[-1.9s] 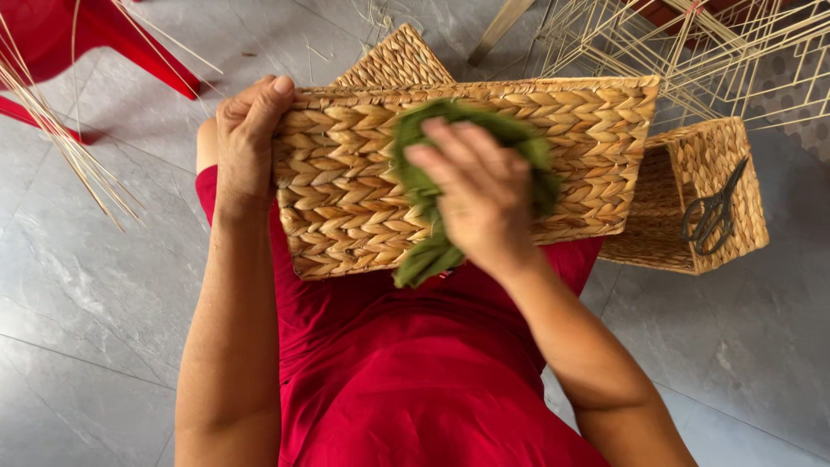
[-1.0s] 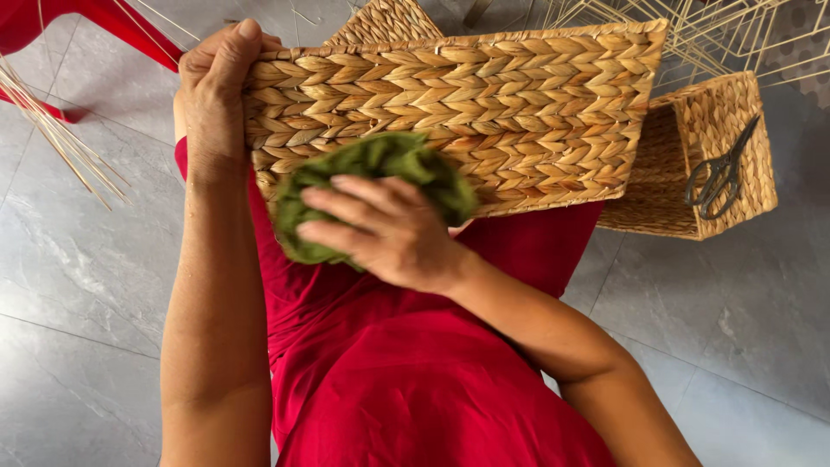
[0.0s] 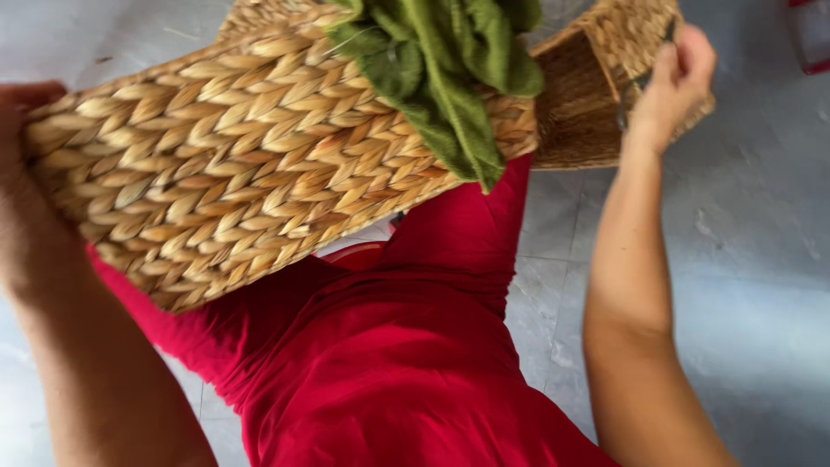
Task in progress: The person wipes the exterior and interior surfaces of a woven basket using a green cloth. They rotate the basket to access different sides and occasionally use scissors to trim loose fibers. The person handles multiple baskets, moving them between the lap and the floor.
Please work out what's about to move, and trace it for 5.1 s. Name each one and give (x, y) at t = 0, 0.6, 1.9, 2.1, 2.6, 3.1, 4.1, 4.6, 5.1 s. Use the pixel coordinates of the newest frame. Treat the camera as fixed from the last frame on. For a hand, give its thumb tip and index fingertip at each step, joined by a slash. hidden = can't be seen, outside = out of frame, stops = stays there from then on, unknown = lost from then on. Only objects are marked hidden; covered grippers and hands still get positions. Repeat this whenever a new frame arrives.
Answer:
large rectangular woven basket: (285, 156) (308, 122) (320, 120) (321, 120) (313, 118) (303, 113) (305, 105) (317, 95) (322, 106)
green cloth: (441, 71) (441, 71) (441, 71) (441, 71) (441, 71) (441, 71) outside (232, 146) (415, 89)
dark metal scissors: (645, 80) (674, 95) (367, 225) (369, 223) (678, 57) (666, 90) (637, 104) stops
left hand: (20, 101)/(62, 110) (227, 161)/(226, 151) (305, 209)/(291, 205) (305, 208)/(296, 198) (7, 110)/outside (36, 58)/(13, 17) (6, 68)/(18, 40) (15, 66)/(33, 48) (20, 71)/(35, 44)
right hand: (673, 47)/(705, 37) (674, 88)/(697, 79) (426, 230)/(382, 189) (426, 226)/(383, 189) (661, 66)/(694, 38) (659, 106)/(684, 88) (435, 42)/(431, 19) (298, 207)/(291, 192) (415, 150)/(431, 139)

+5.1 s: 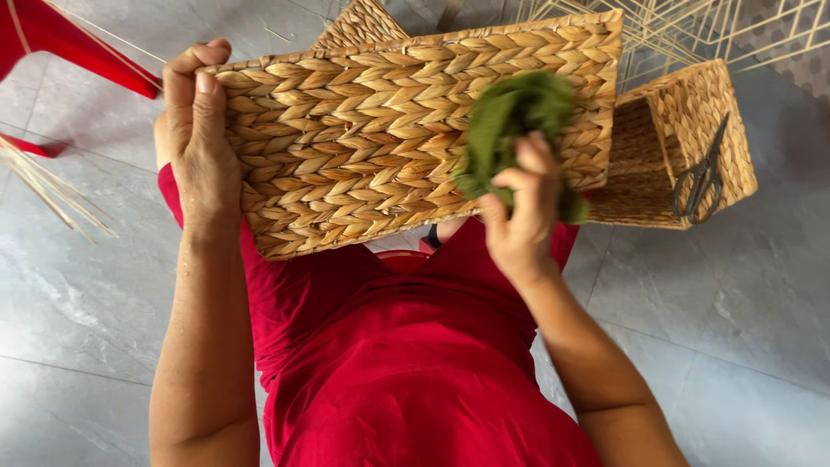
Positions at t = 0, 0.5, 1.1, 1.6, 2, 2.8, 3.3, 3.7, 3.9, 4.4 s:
large rectangular woven basket: (415, 136) (417, 134) (418, 137) (417, 148) (422, 147) (428, 132) (429, 89) (425, 130) stops
green cloth: (516, 140) (375, 167) (342, 138) (601, 111) (432, 164) (623, 174) (718, 75) (652, 101) (675, 80) (364, 101)
left hand: (206, 74)/(217, 55) (194, 79)/(216, 64) (198, 86)/(217, 68) (197, 87)/(219, 66) (207, 86)/(228, 64) (182, 103)/(226, 62) outside outside outside (184, 6)/(222, 22)
right hand: (486, 186)/(503, 179) (399, 200)/(383, 185) (324, 218)/(312, 188) (600, 128)/(605, 104) (409, 230)/(418, 221) (630, 181)/(637, 156) (766, 63)/(772, 34) (708, 55)/(690, 39) (697, 99)/(711, 54) (376, 140)/(339, 102)

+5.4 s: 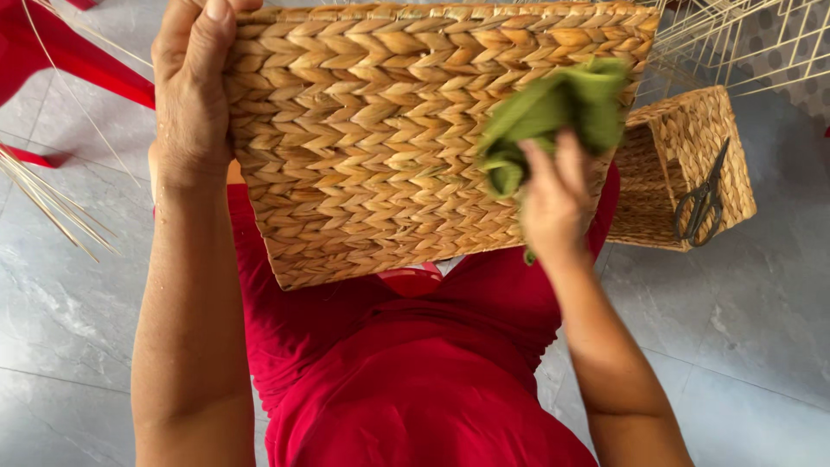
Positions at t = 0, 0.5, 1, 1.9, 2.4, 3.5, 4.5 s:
large rectangular woven basket: (434, 140) (448, 130) (434, 137) (429, 141) (434, 135) (439, 147) (438, 139)
green cloth: (555, 127) (332, 214) (556, 200) (515, 187) (359, 127) (317, 87) (385, 154)
left hand: (221, 4)/(252, 12) (232, 2)/(256, 0) (217, 12)/(228, 5) (222, 2)/(251, 11) (220, 1)/(245, 9) outside (245, 22)/(254, 12)
right hand: (538, 154)/(525, 131) (330, 262)/(310, 247) (547, 223)/(533, 207) (509, 201)/(496, 174) (337, 204)/(312, 152) (301, 116)/(260, 87) (362, 185)/(350, 173)

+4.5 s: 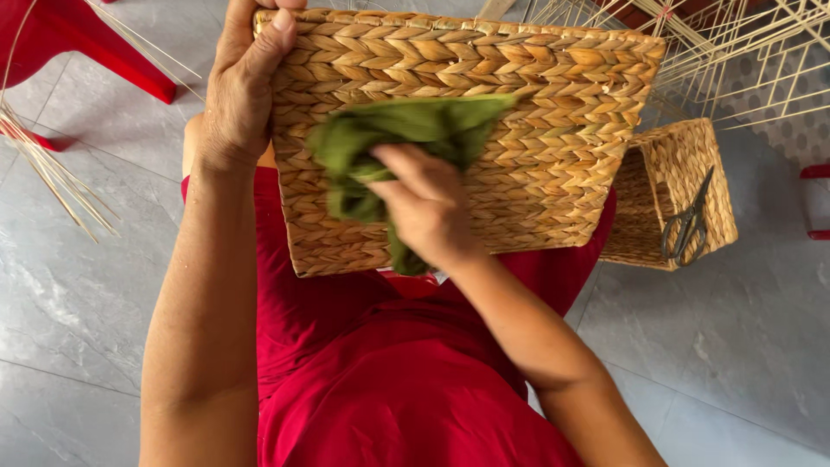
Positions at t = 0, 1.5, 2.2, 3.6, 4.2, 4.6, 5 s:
large rectangular woven basket: (454, 143) (433, 138) stops
green cloth: (399, 156) (494, 212) (585, 156) (495, 156) stops
dark metal scissors: (689, 222) (689, 222) (689, 222) (689, 222) (689, 222) (698, 221) (726, 188)
left hand: (283, 20)/(291, 12) (268, 10)/(268, 10) (272, 21)/(269, 7) (281, 23)/(276, 2) unknown
right hand: (376, 184)/(367, 171) (457, 242)/(448, 215) (583, 169)/(588, 137) (595, 97)/(611, 88) (729, 204)/(755, 197) (673, 246)/(700, 236) (698, 224)/(722, 196)

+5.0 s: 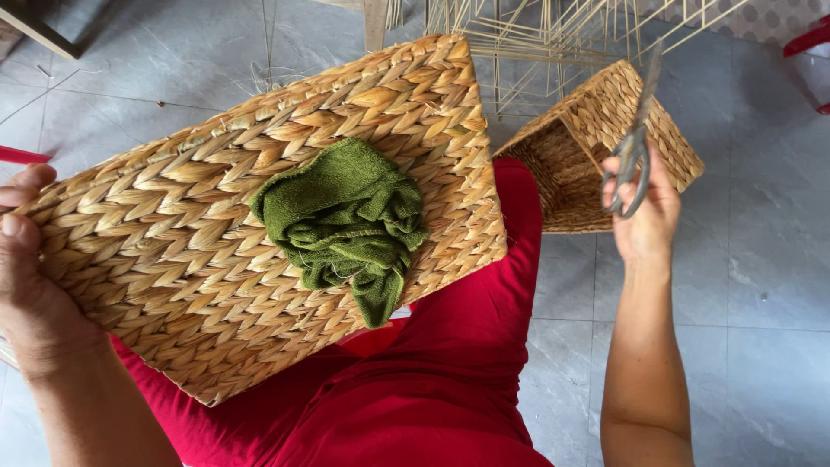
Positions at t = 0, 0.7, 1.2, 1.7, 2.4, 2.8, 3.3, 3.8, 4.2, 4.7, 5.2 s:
large rectangular woven basket: (279, 221) (262, 224) (260, 227) (261, 227) (266, 222) (271, 216) (273, 245) (267, 252) (261, 248) (302, 230) (277, 235)
green cloth: (344, 223) (344, 223) (344, 223) (344, 223) (344, 223) (344, 223) (355, 223) (138, 216) (377, 183) (157, 302) (420, 259)
dark metal scissors: (634, 143) (510, 133) (507, 122) (501, 129) (646, 149) (637, 159) (621, 175) stops
left hand: (22, 229)/(33, 211) outside outside outside (16, 224)/(20, 201) outside/(13, 194) outside/(3, 193) outside/(31, 183) outside/(54, 192) (32, 210)/(64, 169) (12, 219)/(25, 175)
right hand: (621, 188)/(638, 150) (524, 163)/(519, 104) (519, 139)/(507, 94) (504, 153)/(505, 103) (634, 168)/(662, 147) (621, 131)/(640, 107) (376, 195)/(353, 167) (164, 233)/(107, 198) (392, 141)/(356, 109) (216, 307)/(141, 295) (436, 242)/(416, 214)

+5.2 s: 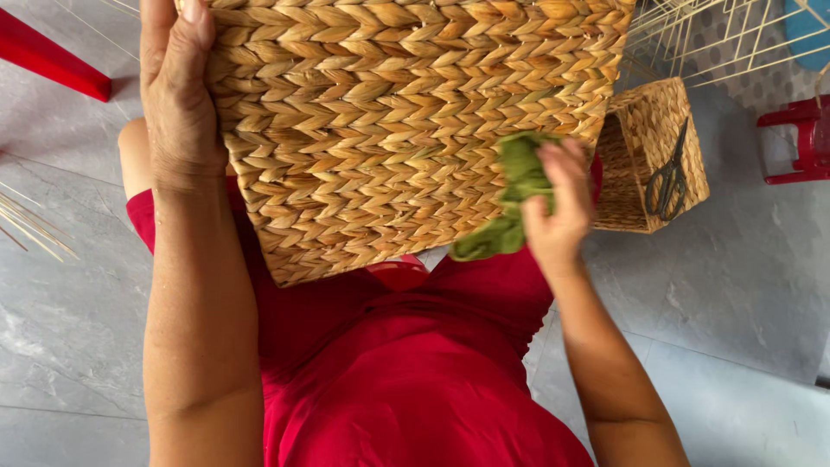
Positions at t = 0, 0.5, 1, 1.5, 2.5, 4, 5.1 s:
large rectangular woven basket: (415, 123) (413, 114) (405, 120) (419, 124) (423, 129) (430, 121) (414, 141)
green cloth: (521, 192) (338, 241) (521, 188) (387, 129) (577, 221) (650, 184) (488, 155)
left hand: (192, 5)/outside outside (195, 6)/outside (202, 17)/outside outside (188, 155)/(72, 93) (228, 187)/(123, 122)
right hand: (537, 181)/(538, 147) (301, 267)/(274, 253) (529, 178)/(519, 165) (312, 124)/(278, 103) (654, 129)/(659, 98) (672, 177)/(690, 153) (476, 163)/(480, 145)

